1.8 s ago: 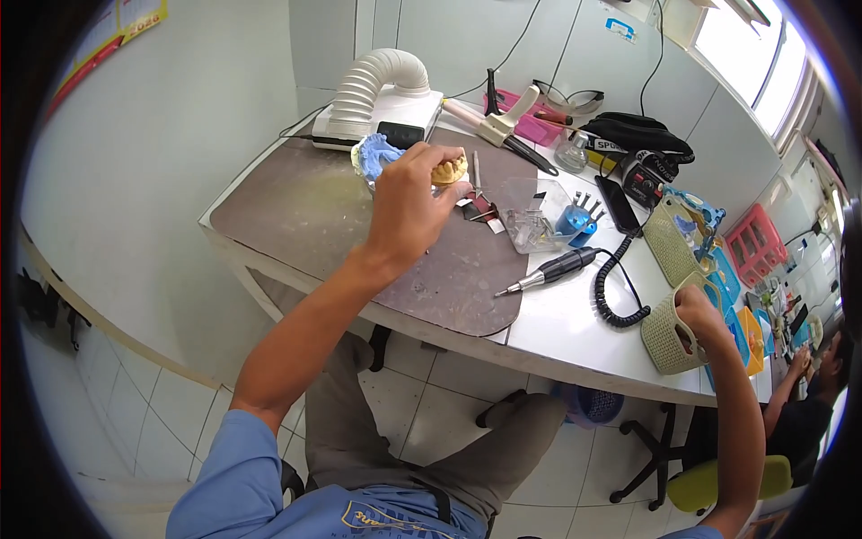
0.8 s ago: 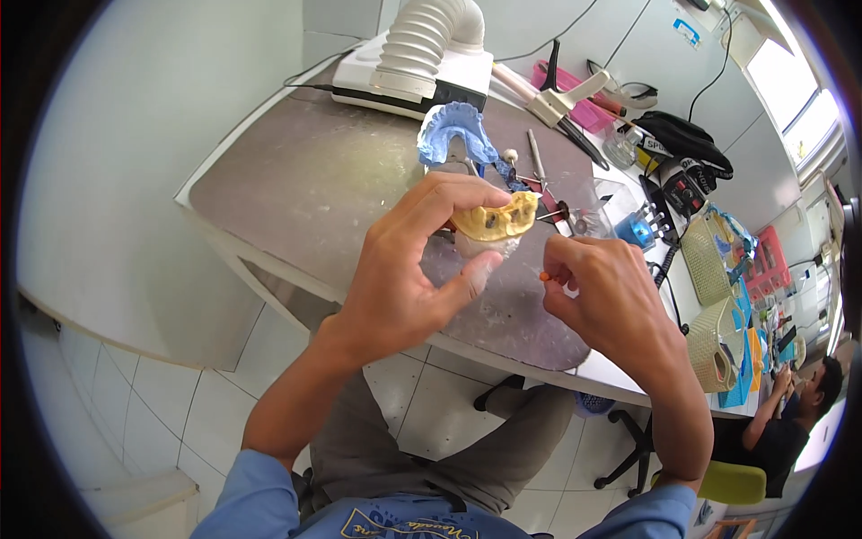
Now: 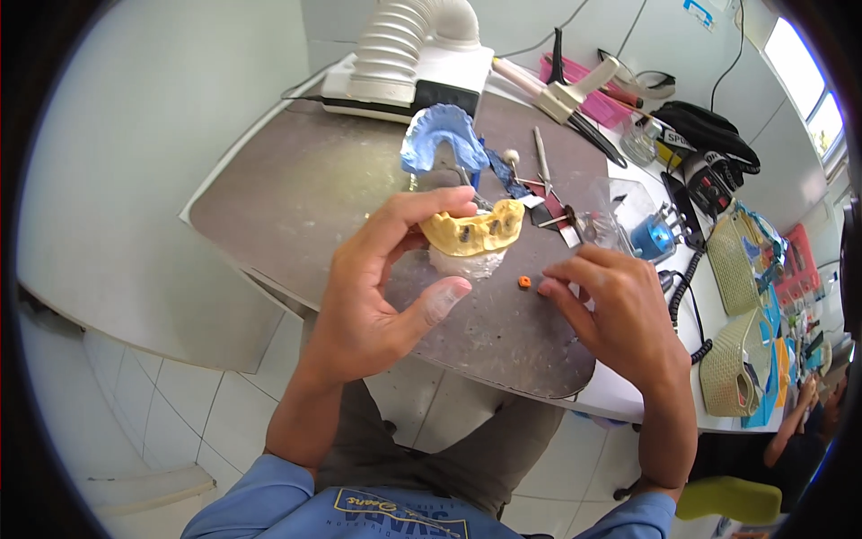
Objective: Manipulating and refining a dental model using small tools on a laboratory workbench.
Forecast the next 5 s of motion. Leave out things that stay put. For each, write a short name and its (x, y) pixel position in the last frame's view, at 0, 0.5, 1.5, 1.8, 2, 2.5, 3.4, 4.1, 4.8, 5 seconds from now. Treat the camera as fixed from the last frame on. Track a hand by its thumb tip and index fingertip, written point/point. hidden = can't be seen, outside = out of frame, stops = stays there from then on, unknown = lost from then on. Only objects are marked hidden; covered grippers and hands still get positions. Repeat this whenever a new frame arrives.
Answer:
yellow and blue dental casts on metal articulator: (469, 222) (473, 225) (471, 238) (470, 251) (468, 257) (474, 263) (473, 265) (477, 268) (467, 269) (462, 270)
small orange tooth crown: (544, 284) (551, 202) (509, 241) (503, 261) (500, 267) (517, 258) (497, 269) (504, 274) (476, 282) (477, 282)
tiny metal implant abutment: (465, 234) (476, 237) (488, 253) (483, 273) (478, 277) (479, 287) (480, 287) (486, 290) hidden hidden
left hand: (461, 281)/(461, 194) (462, 292)/(465, 200) (481, 307)/(480, 211) (478, 309)/(478, 214) (473, 310)/(480, 218) stops
right hand: (557, 288)/(558, 283) (574, 234)/(563, 201) (530, 244)/(510, 222) (527, 280)/(505, 246) (507, 307)/(497, 249) (527, 273)/(523, 227) (508, 297)/(496, 246) (505, 295)/(501, 249) (486, 316)/(478, 258) (492, 309)/(481, 265)

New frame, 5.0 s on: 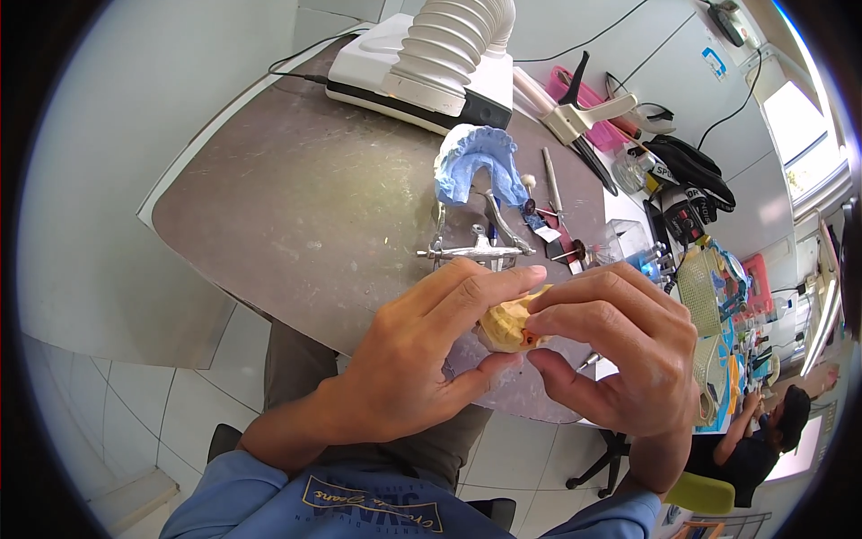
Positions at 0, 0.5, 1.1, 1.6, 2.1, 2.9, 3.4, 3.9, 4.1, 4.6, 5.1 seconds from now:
yellow and blue dental casts on metal articulator: (506, 317) (508, 305) (509, 261) (516, 345) (521, 360) (525, 361) (525, 367) (527, 343) (519, 326) (394, 247) (393, 296)
small orange tooth crown: (529, 336) (536, 325) (523, 271) (523, 377) (517, 392) (515, 399) (516, 406) (523, 370) (526, 353) (348, 234) (346, 301)
left hand: (509, 359)/(536, 274) (515, 353)/(529, 266) (514, 317)/(493, 223) (485, 380)/(507, 328) (478, 382)/(501, 360) (483, 386)/(500, 364) (487, 388)/(498, 369) (484, 370)/(505, 349) (482, 361)/(505, 325) (354, 272)/(386, 173) (343, 329)/(382, 256)
right hand: (532, 356)/(541, 324) (545, 343)/(548, 298) (539, 308)/(545, 241) (515, 381)/(540, 347) (510, 395)/(540, 382) (500, 414)/(519, 396) (507, 420)/(514, 401) (525, 387)/(528, 370) (523, 373)/(545, 350) (611, 223)/(604, 217) (631, 215)/(627, 208)

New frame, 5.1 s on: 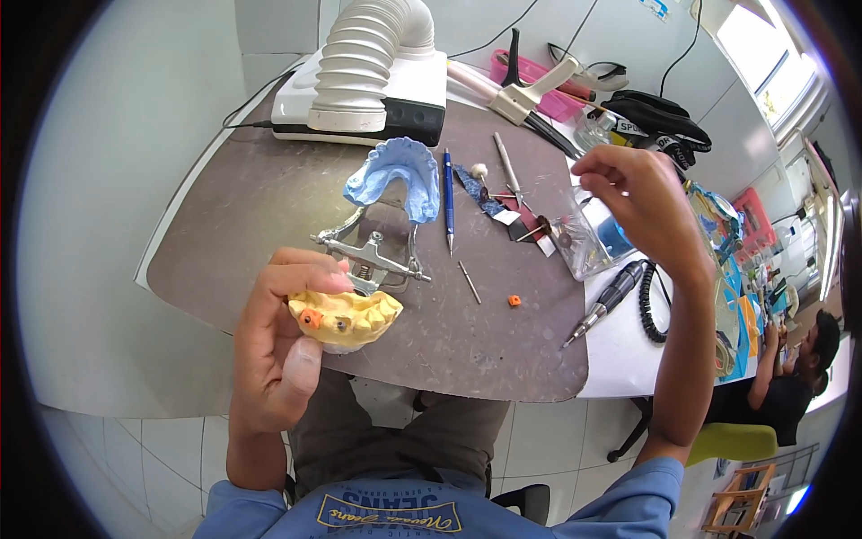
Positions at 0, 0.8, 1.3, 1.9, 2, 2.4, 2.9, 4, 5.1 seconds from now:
yellow and blue dental casts on metal articulator: (350, 307) (391, 295) (388, 296) (371, 296) (371, 296) (371, 296) (368, 299) (364, 277) (380, 298)
small orange tooth crown: (310, 319) (373, 309) (375, 307) (293, 248) (298, 259) (296, 264) (349, 281) (349, 239) (343, 240)
small metal screwdriver: (524, 206) (533, 174) (539, 149) (484, 262) (428, 299) (350, 318) (311, 334) hidden (393, 292)
left hand: (312, 344)/(333, 274) (356, 340)/(374, 295) (373, 322)/(379, 301) (291, 259)/(287, 240) (288, 264)/(289, 250) (283, 272)/(287, 257) (341, 286)/(340, 263) (345, 244)/(340, 224) (342, 250)/(338, 230)
right hand: (589, 178)/(585, 171) (532, 194)/(526, 185) (555, 147)/(558, 139) (511, 262)/(517, 221) (459, 289)/(473, 246) (387, 320)/(387, 289) (369, 337)/(343, 308) (410, 276)/(423, 243) (209, 371)/(189, 335)

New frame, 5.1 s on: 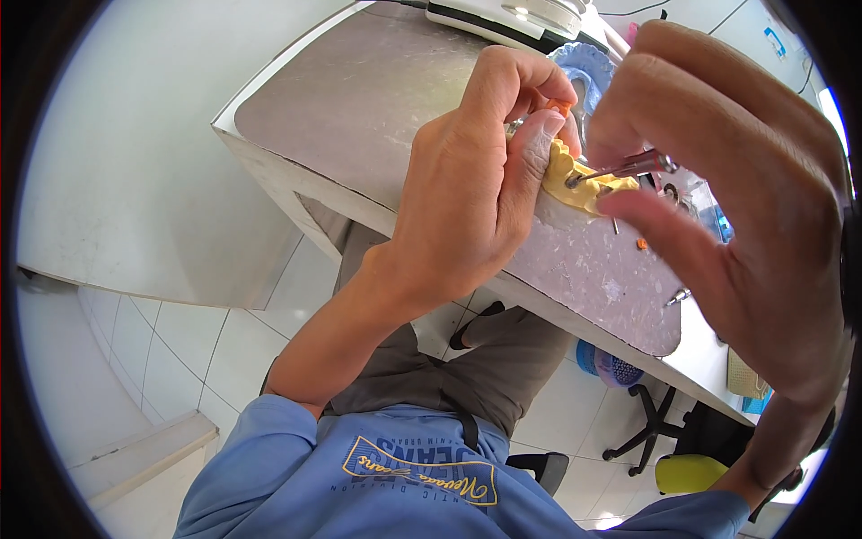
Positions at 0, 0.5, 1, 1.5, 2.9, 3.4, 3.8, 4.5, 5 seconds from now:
yellow and blue dental casts on metal articulator: (582, 178) (585, 181) (562, 174) (571, 176) (570, 175) (589, 182) (580, 178) stops
small orange tooth crown: (558, 108) (559, 110) (537, 108) hidden (540, 115) (549, 120) (532, 111) (547, 116) (564, 124)
small metal screwdriver: (630, 166) (632, 170) (595, 131) (548, 141) (629, 147) (669, 124) (669, 197) (662, 241) (662, 241)
left hand: (552, 118)/(558, 96) (556, 123)/(563, 100) (522, 107)/(528, 84) (537, 130)/(511, 85) (533, 124)/(539, 99) (543, 120)/(551, 103) (526, 110)/(541, 95) (539, 118)/(552, 98) (550, 124)/(560, 107)
right hand: (340, 199)/(340, 134) (279, 257)/(260, 195) (504, 262)/(494, 207) (564, 195)/(573, 137) (621, 155)/(604, 83) (687, 108)/(668, 48) (676, 210)/(678, 199) (609, 201)/(620, 180) (601, 200)/(610, 186)

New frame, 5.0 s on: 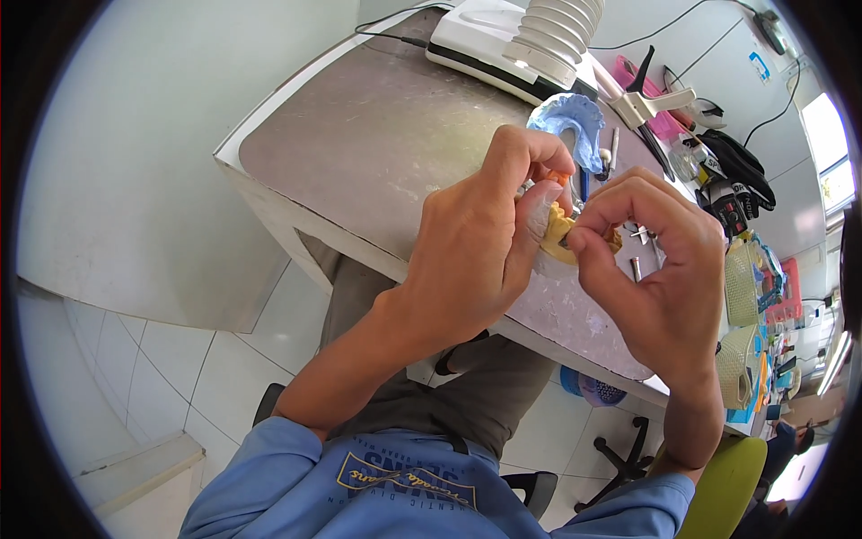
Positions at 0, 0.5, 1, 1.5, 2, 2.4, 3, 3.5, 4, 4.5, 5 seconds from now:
yellow and blue dental casts on metal articulator: (566, 225) (576, 232) (583, 235) (581, 236) (581, 237) (579, 237) (572, 234) (570, 235) (580, 239) stops
small orange tooth crown: (556, 179) (553, 180) (562, 231) (558, 242) (559, 247) (559, 248) (559, 246) (563, 247) (570, 258) stops
tiny metal implant abutment: (566, 240) (592, 198) (655, 298) (658, 303) (651, 317) hidden hidden hidden hidden hidden hidden
left hand: (543, 180)/(553, 163) (541, 181)/(549, 163) (552, 238)/(562, 217) (535, 245)/(561, 230) (535, 255)/(562, 236) (528, 253)/(554, 232) (548, 280)/(559, 231) (548, 280)/(569, 228) (554, 291)/(579, 228) (554, 287)/(572, 209) (549, 279)/(568, 212)
right hand: (586, 247)/(595, 236) (619, 203)/(618, 206) (655, 302)/(666, 295) (657, 308)/(670, 299) (644, 312)/(665, 305) (587, 316)/(614, 303) (589, 303)/(567, 245) (606, 300)/(601, 243) (606, 316)/(573, 257) (602, 315)/(575, 257) (634, 313)/(583, 256)

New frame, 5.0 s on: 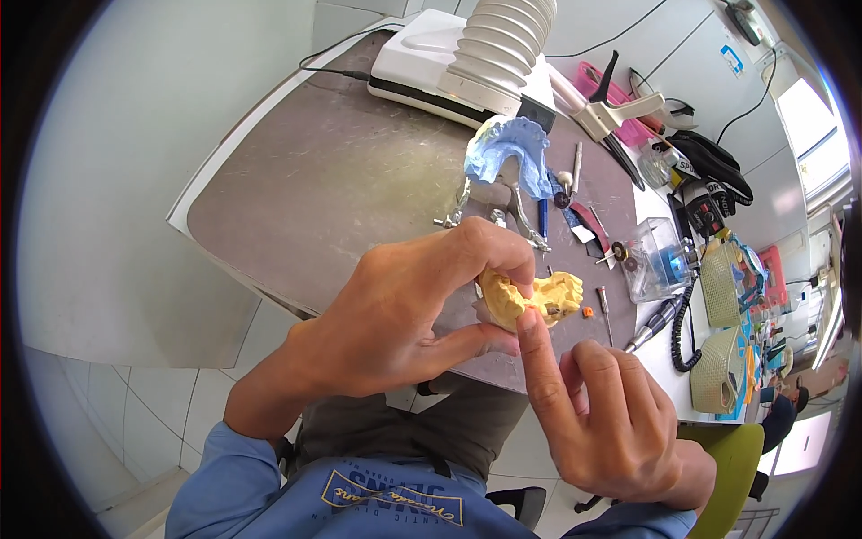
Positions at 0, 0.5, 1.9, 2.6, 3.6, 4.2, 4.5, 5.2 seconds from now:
yellow and blue dental casts on metal articulator: (533, 292) (545, 298) (527, 283) (528, 343) (535, 351) (535, 354) stops
small orange tooth crown: (528, 310) (528, 313) (519, 302) (524, 373) hidden (524, 390) (525, 390) hidden
left hand: (503, 334)/(516, 272) (516, 348)/(532, 301) (513, 322)/(523, 250) (499, 371)/(529, 314) (529, 384)/(524, 322) (531, 388)/(521, 324) stops
right hand: (596, 359)/(535, 315) (611, 346)/(615, 315) (546, 323)/(567, 268) (532, 367)/(551, 331) (527, 395)/(564, 352) (519, 401)/(561, 353) (517, 403)/(560, 356) (519, 404)/(561, 361)

